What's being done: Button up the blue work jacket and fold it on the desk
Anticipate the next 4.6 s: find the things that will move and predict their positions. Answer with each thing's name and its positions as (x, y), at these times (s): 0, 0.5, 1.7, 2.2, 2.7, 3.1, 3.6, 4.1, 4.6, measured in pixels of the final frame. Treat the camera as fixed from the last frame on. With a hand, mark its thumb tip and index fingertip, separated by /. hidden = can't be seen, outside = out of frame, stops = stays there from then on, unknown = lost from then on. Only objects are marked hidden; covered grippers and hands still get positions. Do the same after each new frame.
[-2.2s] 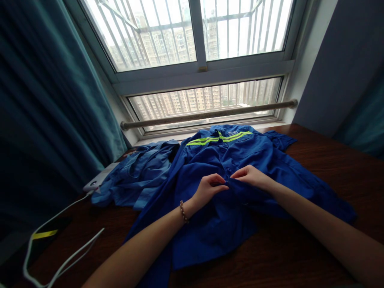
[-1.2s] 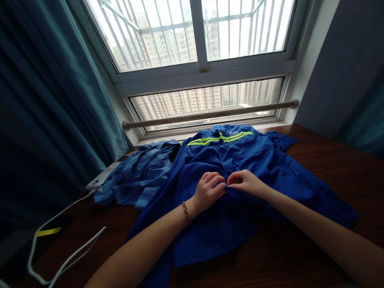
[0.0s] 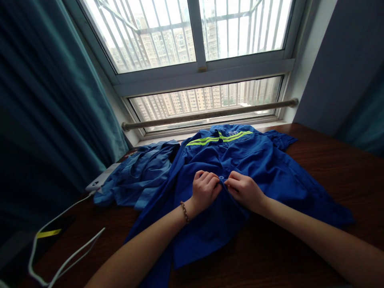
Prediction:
left hand: (220, 184)/(220, 184) (212, 176)/(214, 173) (227, 215)/(227, 211) (225, 180)/(221, 180) (231, 192)/(226, 191) (229, 192)/(225, 191) (228, 186)/(222, 190) (229, 188)/(221, 192) (227, 194)/(222, 196)
right hand: (228, 184)/(226, 188) (227, 185)/(223, 176) (228, 180)/(229, 179) (228, 195)/(223, 196) (229, 177)/(231, 174) (227, 184)/(228, 181) (228, 179)/(229, 180) (231, 172)/(231, 181) (226, 190)/(225, 187)

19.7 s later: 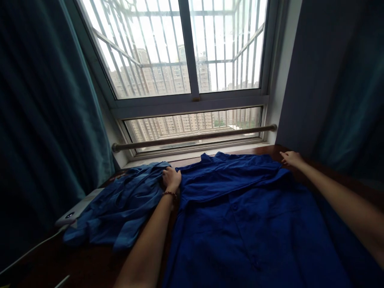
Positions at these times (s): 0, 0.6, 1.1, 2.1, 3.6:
left hand: (180, 170)/(170, 170) (199, 176)/(191, 173) (206, 200)/(206, 193) (209, 180)/(209, 177) (209, 170)/(205, 168)
right hand: (281, 156)/(284, 159) (277, 153)/(276, 150) (269, 168)/(276, 167) (243, 165)/(243, 157) (241, 176)/(239, 170)

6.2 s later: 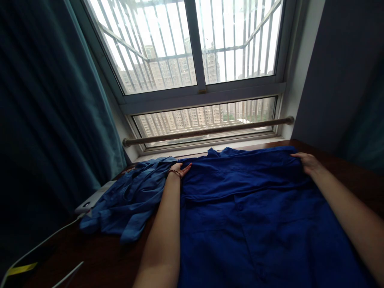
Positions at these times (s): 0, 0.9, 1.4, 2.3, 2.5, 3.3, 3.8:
dark blue work jacket with reflective stripes: (249, 213) (249, 208) (249, 201) (254, 254) (251, 245) (247, 221) (256, 236)
left hand: (182, 164)/(183, 163) (183, 161)/(181, 159) (168, 137)/(169, 131) outside/(154, 245) (164, 276)/(166, 229) unknown
right hand: (291, 156)/(290, 153) (281, 142)/(286, 136) (300, 114)/(305, 103) unknown

